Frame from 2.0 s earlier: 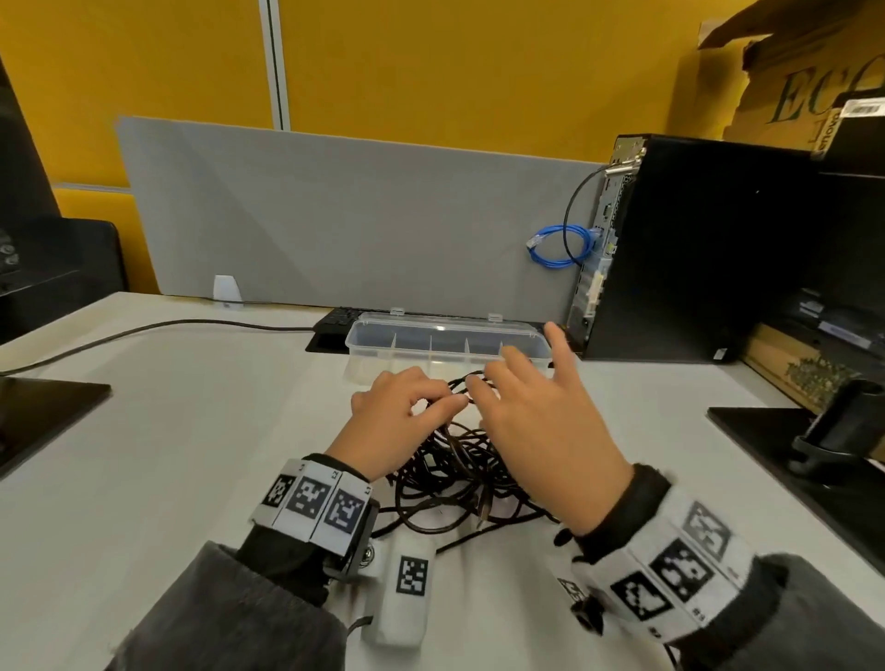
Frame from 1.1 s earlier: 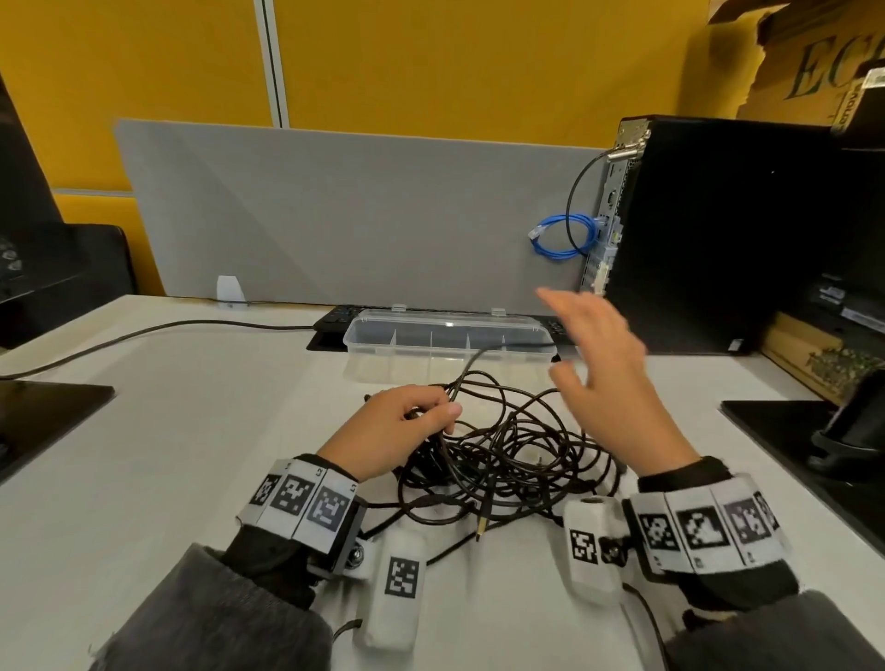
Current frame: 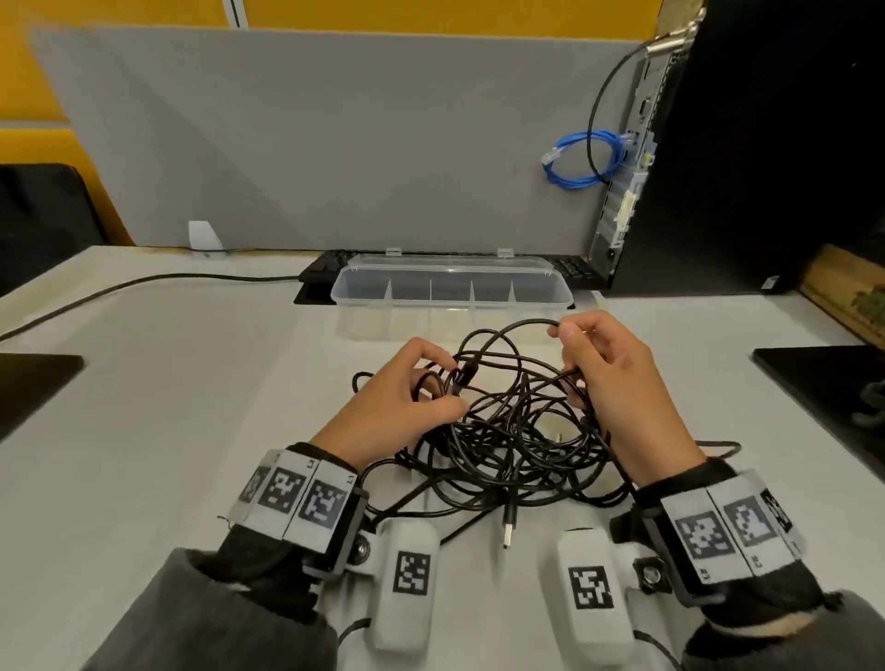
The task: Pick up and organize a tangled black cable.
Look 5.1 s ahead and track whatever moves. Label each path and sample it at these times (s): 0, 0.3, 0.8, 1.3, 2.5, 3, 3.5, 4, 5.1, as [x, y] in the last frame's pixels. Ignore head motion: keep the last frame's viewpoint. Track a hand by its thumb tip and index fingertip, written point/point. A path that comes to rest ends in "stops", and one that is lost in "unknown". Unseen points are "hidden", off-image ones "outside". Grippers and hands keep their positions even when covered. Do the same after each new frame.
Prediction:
tangled bundle of black cables: [505, 422] [520, 420] [510, 427] [513, 408] [490, 395] [493, 406] [478, 411] [502, 411] [507, 417]
left hand: [475, 399]/[463, 367] [464, 389]/[455, 359] [457, 411]/[455, 374] [455, 396]/[457, 364] [443, 386]/[439, 341] [452, 304]/[452, 329] [467, 299]/[444, 266] [459, 296]/[517, 320] [483, 354]/[479, 378]
right hand: [566, 319]/[547, 328] [657, 284]/[643, 289] [689, 399]/[658, 394] [611, 381]/[601, 380] [628, 340]/[638, 348] [551, 363]/[551, 389] [551, 380]/[563, 403] [555, 350]/[583, 367] [570, 183]/[570, 227]

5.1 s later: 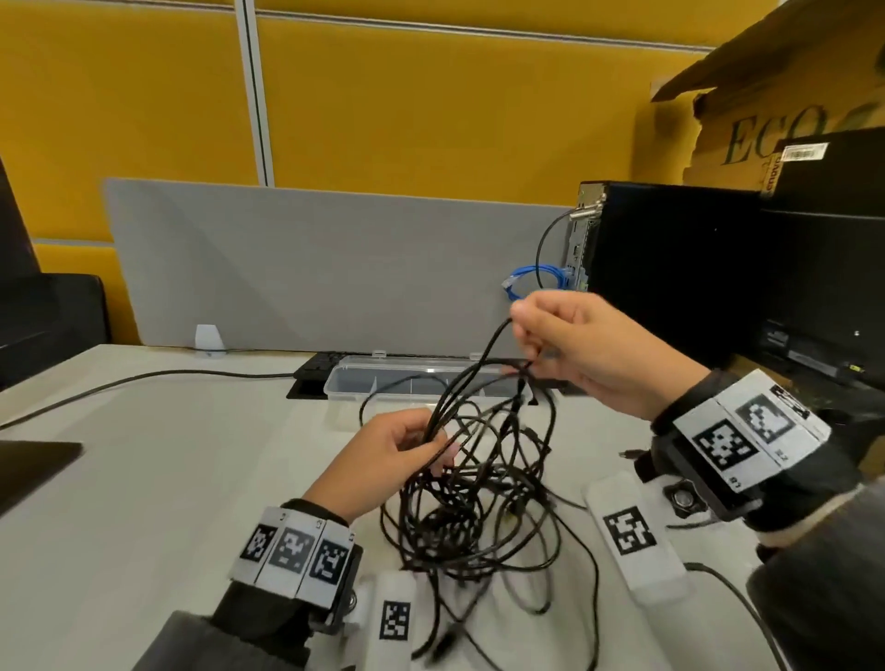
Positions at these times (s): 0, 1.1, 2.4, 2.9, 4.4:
tangled bundle of black cables: [473, 484] [460, 489] [423, 472] [422, 483] [436, 501]
left hand: [454, 434]/[450, 452] [496, 407]/[451, 340] [384, 375]/[402, 387] [405, 380]/[420, 398] [442, 416]/[448, 437]
right hand: [510, 307]/[512, 336] [563, 303]/[584, 347] [582, 390]/[573, 389] [449, 400]/[459, 392] [479, 417]/[485, 412]

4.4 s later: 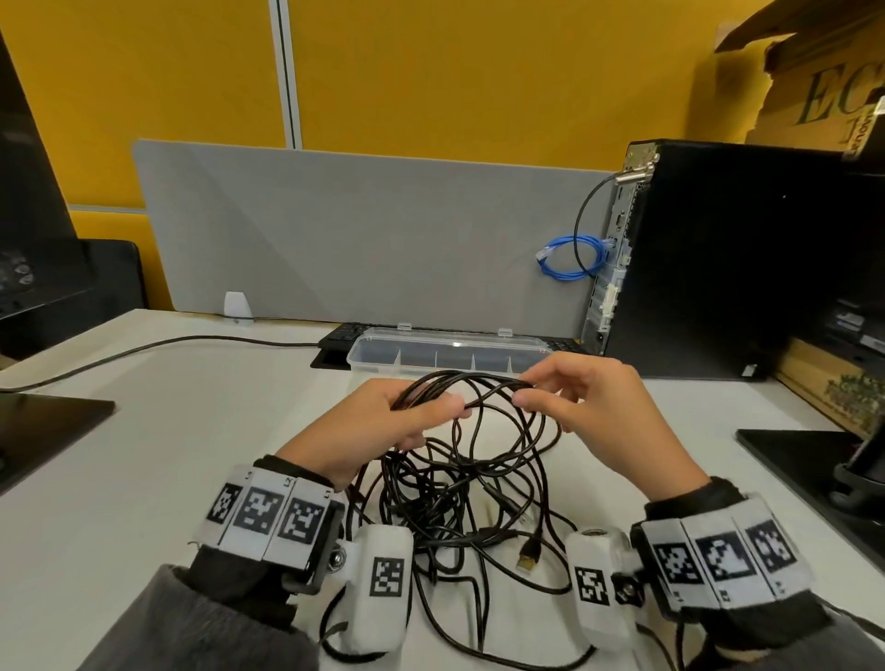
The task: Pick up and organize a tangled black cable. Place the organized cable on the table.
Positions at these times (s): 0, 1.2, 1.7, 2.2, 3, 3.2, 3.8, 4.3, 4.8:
tangled bundle of black cables: [459, 477] [437, 458] [421, 451] [429, 454] [424, 464] [435, 460] [456, 480] [404, 452] [401, 450]
single black cable: hidden hidden hidden hidden hidden hidden [707, 308] [669, 431] [681, 409]
left hand: [468, 388]/[473, 412] [381, 363]/[398, 369] [371, 321]/[405, 346] [408, 366]/[409, 355] [422, 365]/[419, 392] [443, 382]/[444, 364] [456, 438]/[455, 433] [401, 389]/[396, 392] [381, 365]/[379, 397]
right hand: [508, 392]/[515, 387] [675, 320]/[678, 329] [682, 365]/[704, 315] [551, 306]/[547, 325] [429, 409]/[451, 420] [467, 320]/[476, 364] [782, 261]/[746, 275] [677, 395]/[675, 411] [675, 399]/[684, 406]

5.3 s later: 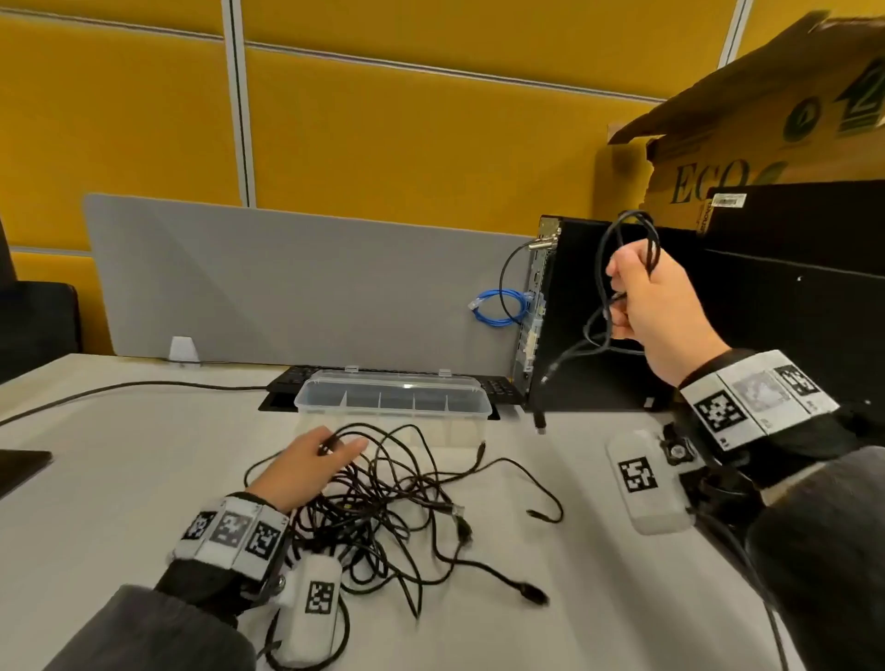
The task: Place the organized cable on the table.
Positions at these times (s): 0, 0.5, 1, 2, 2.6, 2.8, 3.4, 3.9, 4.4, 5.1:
tangled bundle of black cables: [380, 505] [356, 527] [352, 516] [414, 484] [398, 481] [389, 472] [377, 454] [382, 452] [372, 448] [396, 481]
single black cable: [615, 284] [340, 356] [229, 392] [160, 464] stops
left hand: [372, 435]/[348, 457] [399, 449]/[383, 417] [175, 394]/[158, 371] [394, 481]/[405, 422] [354, 431]/[371, 420] [350, 422]/[368, 421] [315, 400]/[334, 393] [303, 391]/[317, 396] [305, 389]/[318, 393] [371, 469]/[370, 390]
right hand: [622, 251]/[610, 267] [323, 381]/[302, 390] [398, 516]/[373, 460] [480, 427]/[467, 439] [568, 402]/[559, 398] [577, 399]/[570, 395] [548, 423]/[542, 439] [589, 391]/[578, 394] [455, 394]/[437, 394] [491, 315]/[472, 326]

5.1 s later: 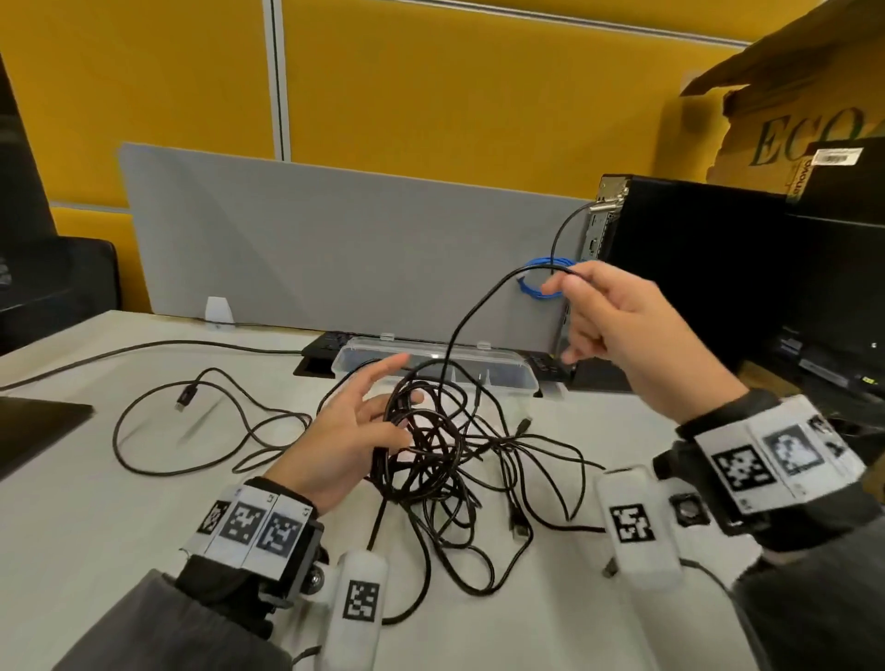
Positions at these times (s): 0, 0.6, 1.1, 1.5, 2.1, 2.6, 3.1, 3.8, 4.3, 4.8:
tangled bundle of black cables: [445, 457] [441, 447] [433, 439] [434, 437] [427, 449] [415, 438] [396, 431] [431, 437] [432, 436] [418, 434]
left hand: [418, 442]/[418, 357] [384, 395]/[399, 354] [388, 386]/[415, 363] [388, 397]/[408, 352] [371, 370]/[379, 356] [348, 362]/[362, 345] [330, 358]/[337, 342] [402, 397]/[386, 332] [420, 382]/[383, 327] [395, 395]/[402, 388]
right hand: [563, 276]/[541, 288] [578, 457]/[595, 486] [459, 424]/[450, 416] [476, 387]/[475, 396] [578, 327]/[581, 328] [658, 341]/[661, 341] [659, 392]/[650, 407] [443, 331]/[432, 316] [441, 194]/[443, 232] outside/[851, 106]

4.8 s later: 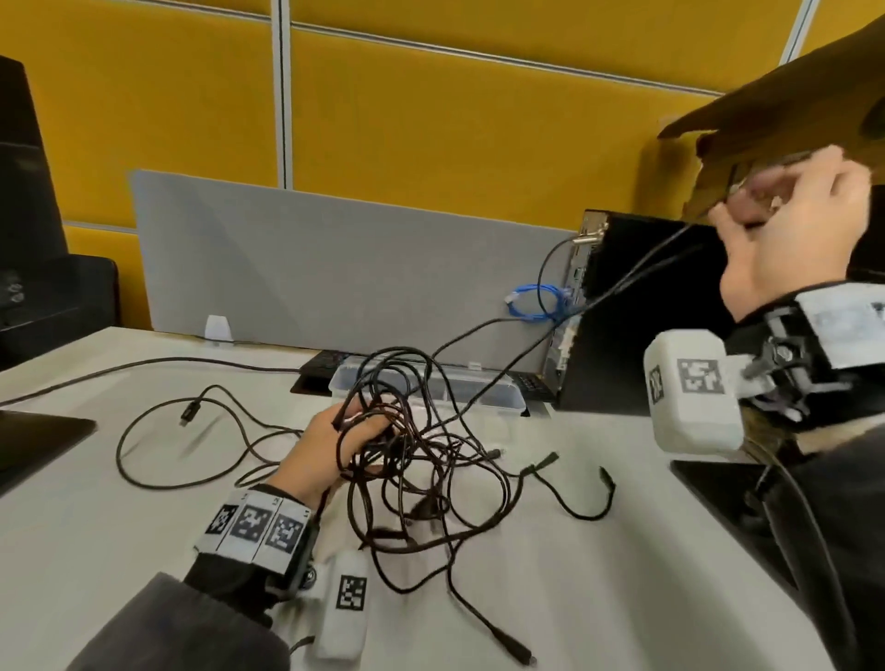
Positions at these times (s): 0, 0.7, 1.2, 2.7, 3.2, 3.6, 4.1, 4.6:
tangled bundle of black cables: [412, 450] [411, 446] [406, 454] [382, 427] [383, 429] [400, 429] [395, 425] [392, 428]
left hand: [390, 413]/[397, 406] [398, 399]/[395, 395] [386, 405]/[392, 397] [330, 388]/[340, 373] [338, 386]/[350, 370] [359, 386]/[369, 389] [347, 397]/[356, 398] [378, 397]/[371, 393]
right hand: [814, 160]/[786, 170] [474, 398]/[478, 360] [650, 323]/[644, 337] [699, 350]/[681, 342] [429, 434]/[433, 431] [555, 329]/[538, 358] [542, 354]/[546, 310] [439, 407]/[463, 442]

